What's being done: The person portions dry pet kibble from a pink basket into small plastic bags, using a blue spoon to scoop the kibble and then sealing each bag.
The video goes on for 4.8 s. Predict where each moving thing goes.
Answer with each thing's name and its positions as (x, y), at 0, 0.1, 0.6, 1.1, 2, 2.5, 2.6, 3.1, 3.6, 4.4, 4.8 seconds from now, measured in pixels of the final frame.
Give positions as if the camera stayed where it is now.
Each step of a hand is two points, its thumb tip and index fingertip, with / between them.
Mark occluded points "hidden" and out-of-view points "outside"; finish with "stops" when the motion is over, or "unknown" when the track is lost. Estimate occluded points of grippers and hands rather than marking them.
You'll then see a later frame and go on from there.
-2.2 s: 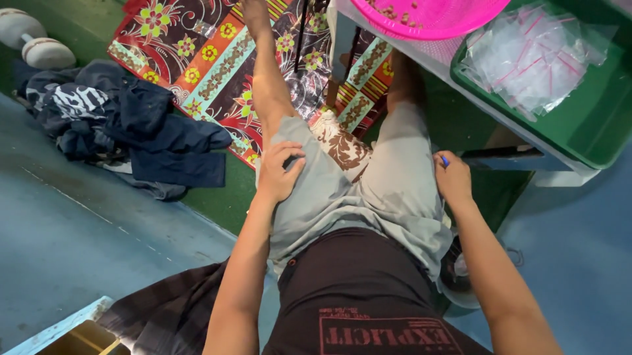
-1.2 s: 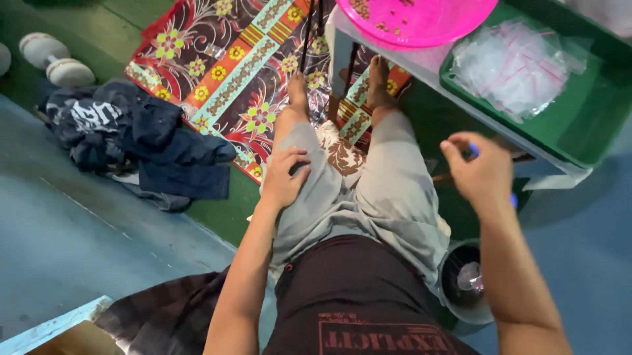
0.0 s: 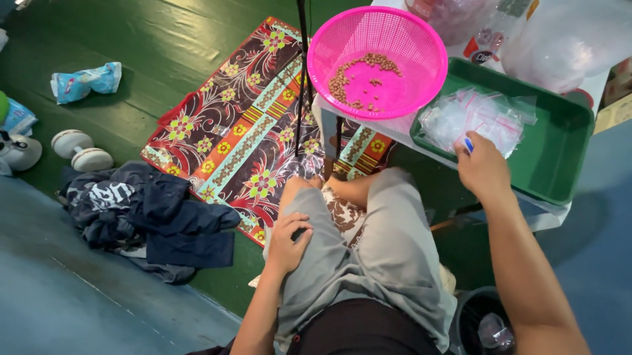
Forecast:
blue plastic spoon: (476, 158) (496, 180) (493, 183) (492, 179) (408, 235) (414, 237) (415, 234) (412, 236) (406, 235) (402, 241) (409, 236)
small clear zip bag: hidden hidden hidden hidden (361, 227) (354, 239) (350, 236) (357, 235) (357, 237) (352, 240) (357, 236)
left hand: (311, 229)/(310, 229) (308, 230)/(308, 230) (311, 229)/(311, 228) (306, 229)/(306, 229) (363, 240)/(354, 206) (365, 249)/(361, 228) (358, 239)/(355, 223) (363, 238)/(360, 225) (360, 234)/(359, 229) (355, 238)/(352, 237) (357, 253)/(358, 239)
right hand: (458, 146)/(467, 136) (458, 148)/(460, 153) (451, 154)/(458, 159) (455, 160)/(456, 160) (377, 218)/(369, 219) (377, 220)/(376, 217) (381, 218)/(380, 212) (366, 230)/(363, 228) (359, 237)/(367, 231) (363, 233)/(363, 233) (366, 235)/(372, 236)

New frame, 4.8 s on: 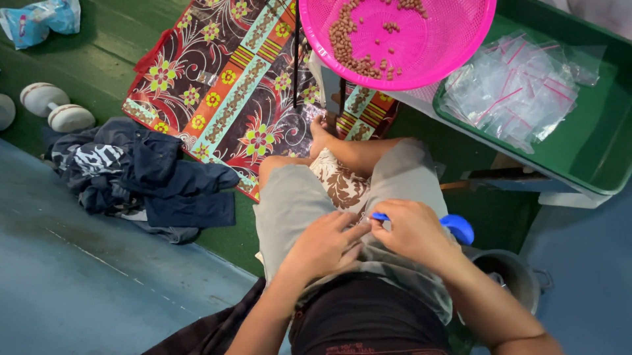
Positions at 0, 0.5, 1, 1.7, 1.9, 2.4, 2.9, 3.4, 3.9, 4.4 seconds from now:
blue plastic spoon: (423, 224) (510, 89) (410, 1) (415, 12) (419, 11) (421, 20) (421, 25) (420, 29) stops
small clear zip bag: (363, 223) (352, 211) (349, 217) (354, 214) stops
left hand: (363, 243)/(365, 227) (350, 221)/(350, 214) (347, 227)/(347, 220) (350, 227)/(350, 221) stops
right hand: (374, 221)/(380, 222) (602, 109)/(551, 90) (404, 16)/(406, 1) (452, 17)/(440, 9) (457, 20)/(447, 10) (458, 29)/(447, 20) (459, 34)/(447, 25) (459, 37)/(447, 28) (459, 41)/(452, 26) (464, 42)/(452, 32)

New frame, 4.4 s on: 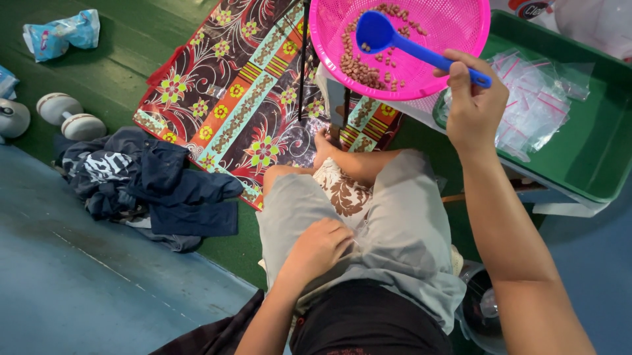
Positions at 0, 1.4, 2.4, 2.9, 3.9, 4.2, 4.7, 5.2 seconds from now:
blue plastic spoon: (421, 53) (371, 177) (405, 223) (396, 227) (540, 144) (583, 119) (567, 132) (434, 225)
small clear zip bag: (355, 230) (323, 159) (352, 223) (348, 227) hidden hidden hidden hidden
left hand: (352, 241)/(352, 237) (317, 166)/(306, 163) (352, 222)/(354, 216) (351, 221)/(349, 219) (312, 206)/(307, 204) (312, 205)/(309, 204) (312, 206)/(307, 204) (347, 243)/(344, 197)
right hand: (456, 64)/(445, 55) (404, 240)/(397, 209) (358, 219)/(359, 215) (352, 221)/(354, 221) unknown

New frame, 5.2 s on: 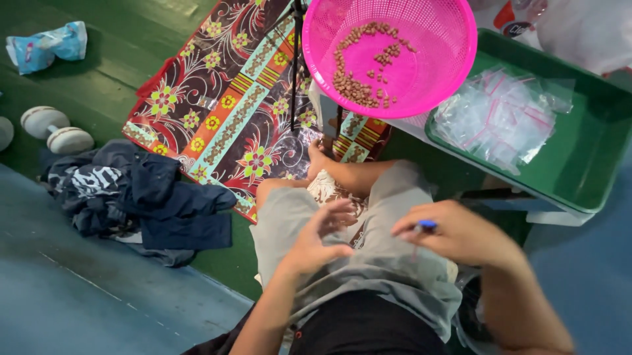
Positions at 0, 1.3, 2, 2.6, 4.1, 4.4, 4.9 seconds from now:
blue plastic spoon: (439, 230) (416, 226) (424, 230) (422, 228) (420, 229) (427, 197) (491, 128)
small clear zip bag: (403, 251) (366, 242) (366, 238) (362, 235) (362, 227) (352, 227) (345, 226)
left hand: (354, 251)/(348, 204) (365, 237)/(367, 233) (364, 235)/(366, 229) (360, 235)/(360, 230) (360, 242)/(363, 233) (348, 229)/(347, 224) (344, 230)/(343, 225)
right hand: (407, 233)/(394, 231) (377, 236)/(379, 232) (375, 232)/(370, 230) (371, 231)/(376, 225) (372, 228)/(381, 228) (449, 167)/(420, 171) (611, 101)/(550, 104)

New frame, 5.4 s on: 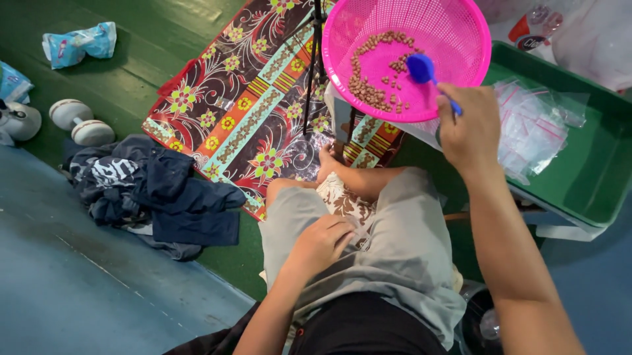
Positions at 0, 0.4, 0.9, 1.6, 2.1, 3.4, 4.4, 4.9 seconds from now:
blue plastic spoon: (436, 85) (421, 93) (444, 75) (448, 74) (452, 74) (432, 132) (379, 219) (394, 245)
small clear zip bag: (355, 229) (355, 229) (355, 231) (355, 231) (355, 232) (320, 194) (318, 195) (349, 246)
left hand: (356, 234)/(353, 230) (354, 235)/(351, 231) (354, 236)/(351, 232) (352, 235)/(353, 233) (353, 235)/(353, 233) (317, 203)/(315, 195) (320, 196)/(316, 193) (349, 246)/(347, 242)
right hand: (438, 93)/(438, 85) (455, 91)/(436, 91) (477, 86)/(462, 78) (480, 92)/(469, 81) (483, 94)/(474, 80) (481, 152)/(465, 140) (400, 270)/(390, 240) (351, 247)/(348, 236)

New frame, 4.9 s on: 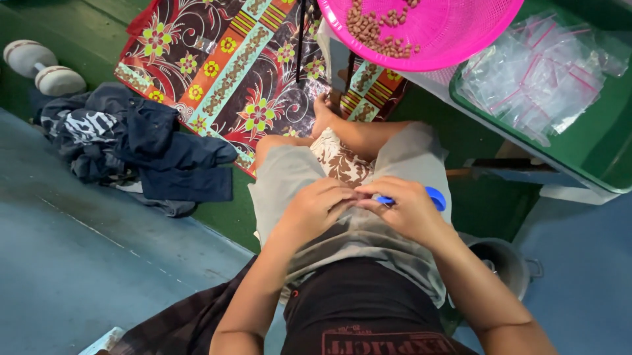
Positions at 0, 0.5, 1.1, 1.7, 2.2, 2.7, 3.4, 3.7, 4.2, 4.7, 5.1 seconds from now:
blue plastic spoon: (407, 199) (414, 200) (418, 198) (574, 164) (589, 135) (601, 113) (587, 156) (423, 208) (424, 203) (420, 205) (403, 198)
small clear zip bag: hidden hidden hidden hidden hidden hidden (502, 113) (368, 183) (365, 188) (355, 181) (356, 190)
left hand: (357, 200)/(354, 196) (359, 200)/(360, 186) (357, 199)/(358, 199) (344, 204)/(342, 194) (356, 189)/(360, 179) (355, 193)/(349, 185) (356, 193)/(356, 187) (370, 209)/(370, 182) (358, 207)/(363, 204) (346, 189)/(346, 187) (363, 201)/(357, 197)
right hand: (359, 202)/(357, 190) (364, 198)/(366, 196) (365, 201)/(367, 202) outside unknown

